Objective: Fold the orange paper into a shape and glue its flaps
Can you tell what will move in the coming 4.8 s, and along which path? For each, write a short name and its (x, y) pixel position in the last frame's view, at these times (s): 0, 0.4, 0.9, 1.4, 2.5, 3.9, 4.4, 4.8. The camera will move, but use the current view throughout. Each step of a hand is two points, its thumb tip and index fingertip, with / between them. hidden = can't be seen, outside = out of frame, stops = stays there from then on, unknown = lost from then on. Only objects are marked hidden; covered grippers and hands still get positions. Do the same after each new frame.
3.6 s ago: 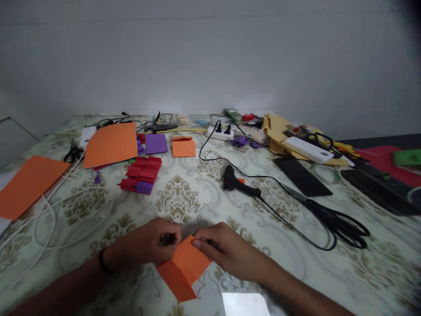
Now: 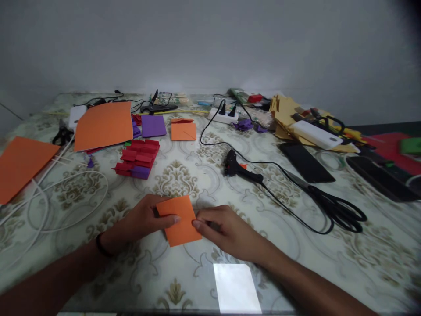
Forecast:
folded orange paper: (181, 220) (186, 227) (185, 235) (176, 216) (179, 240) (182, 225) (180, 241) (181, 242)
left hand: (178, 217)/(169, 222) (181, 227)/(167, 228) (179, 228)/(173, 234) (174, 210)/(161, 214) (180, 227)/(161, 231) (178, 225)/(168, 228) (182, 231)/(165, 236) (183, 231)/(166, 236)
right hand: (192, 222)/(206, 237) (196, 218)/(198, 224) (199, 231)/(197, 234) (204, 219)/(205, 220) (195, 225)/(207, 235) (199, 214)/(201, 221) (192, 221)/(195, 228) (200, 230)/(204, 236)

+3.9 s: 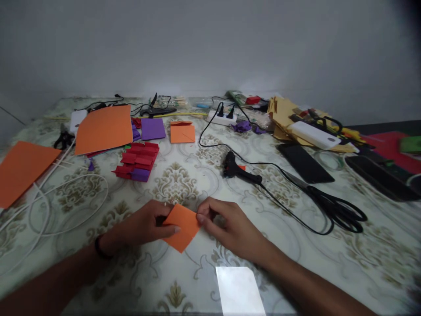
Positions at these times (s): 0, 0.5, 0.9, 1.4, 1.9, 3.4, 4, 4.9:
folded orange paper: (181, 227) (179, 244) (181, 244) (179, 243) (181, 244) (180, 216) (180, 210) (181, 214)
left hand: (178, 227)/(167, 231) (181, 234)/(164, 239) (182, 234)/(165, 239) (181, 232)/(162, 238) (179, 238)/(161, 238) (175, 210)/(166, 221) (177, 217)/(182, 208) (175, 216)/(182, 210)
right hand: (198, 216)/(200, 223) (191, 223)/(194, 230) (199, 233)/(203, 238) (196, 234)/(206, 242) (195, 232)/(208, 244) (194, 212)/(209, 227) (197, 211)/(196, 201) (194, 218)/(187, 206)

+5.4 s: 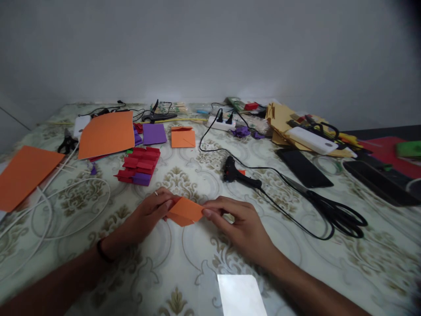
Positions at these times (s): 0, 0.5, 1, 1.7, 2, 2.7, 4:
folded orange paper: (184, 212) (185, 207) (183, 210) (183, 204) (182, 200) stops
left hand: (172, 201)/(180, 209) (175, 211)/(182, 200) (174, 208)/(176, 199) (175, 209)/(179, 200) (175, 209)/(180, 202) (170, 201)/(175, 198) (167, 197)/(166, 201)
right hand: (204, 210)/(199, 211) (207, 210)/(201, 211) (206, 216)/(194, 216) (199, 220)/(190, 210) (202, 212)/(193, 209) (205, 208)/(201, 205) (203, 205)/(207, 210)

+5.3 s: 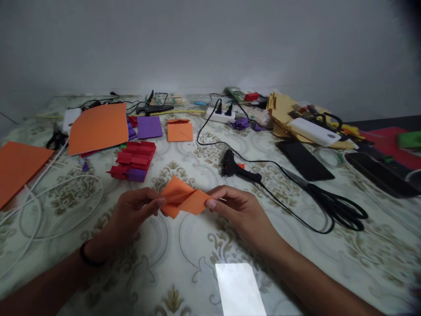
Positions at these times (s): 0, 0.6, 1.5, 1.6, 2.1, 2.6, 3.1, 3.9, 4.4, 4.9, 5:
left hand: (166, 200)/(161, 208) (162, 195)/(152, 199) (165, 206)/(156, 208) (165, 205)/(156, 205) (166, 206)/(159, 208) (167, 207)/(164, 205) (167, 204)/(158, 205) (168, 204)/(162, 205) (166, 206)/(156, 208) (169, 200)/(164, 199) (170, 199)/(166, 205)
right hand: (203, 201)/(207, 205) (203, 197)/(207, 204) (200, 204)/(196, 218) (200, 204)/(193, 213) (199, 205)/(190, 210) (200, 206)/(193, 216) (199, 208)/(192, 218) (203, 200)/(199, 219) (200, 201)/(194, 217) (203, 198)/(205, 217) (204, 198)/(207, 218)

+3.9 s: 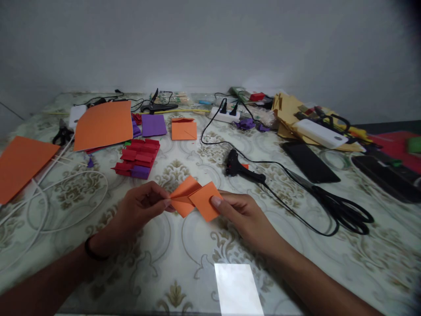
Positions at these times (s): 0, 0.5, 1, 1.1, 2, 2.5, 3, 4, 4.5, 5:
folded orange paper: (195, 197) (193, 200) (196, 197) (197, 195) (194, 197) (193, 198) (193, 197) (192, 200) (189, 205) (183, 205)
left hand: (173, 201)/(166, 201) (170, 203)/(161, 204) (173, 197)/(168, 196) (174, 196)/(170, 202) (169, 199)/(165, 209) (176, 205)/(176, 209) (175, 203)/(173, 214) (174, 205)/(174, 218) (180, 212)/(174, 223) (176, 212)/(177, 210)
right hand: (208, 198)/(203, 217) (206, 198)/(198, 214) (208, 196)/(209, 215) (208, 196)/(211, 216) (206, 198)/(208, 217) (206, 199)/(200, 214) (206, 198)/(211, 218) (205, 201)/(206, 221) (202, 204)/(203, 218) (204, 208)/(202, 211)

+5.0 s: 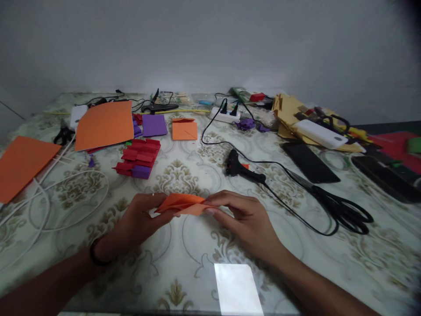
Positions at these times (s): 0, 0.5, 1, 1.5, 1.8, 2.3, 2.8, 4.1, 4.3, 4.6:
folded orange paper: (184, 205) (178, 216) (181, 216) (180, 219) (181, 225) (183, 224) (185, 218) (188, 227) stops
left hand: (176, 211)/(178, 209) (178, 225)/(193, 213) (175, 213)/(191, 208) (172, 213)/(186, 208) (176, 225)/(194, 208) (180, 221)/(194, 209) (163, 221)/(192, 206) (165, 227)/(202, 225) (163, 227)/(202, 228) (165, 229)/(203, 231)
right hand: (205, 207)/(203, 210) (199, 220)/(192, 218) (202, 215)/(203, 219) (204, 214)/(203, 219) (205, 215)/(200, 218) (202, 212)/(198, 216) (198, 207)/(200, 222) (203, 207)/(207, 232) stops

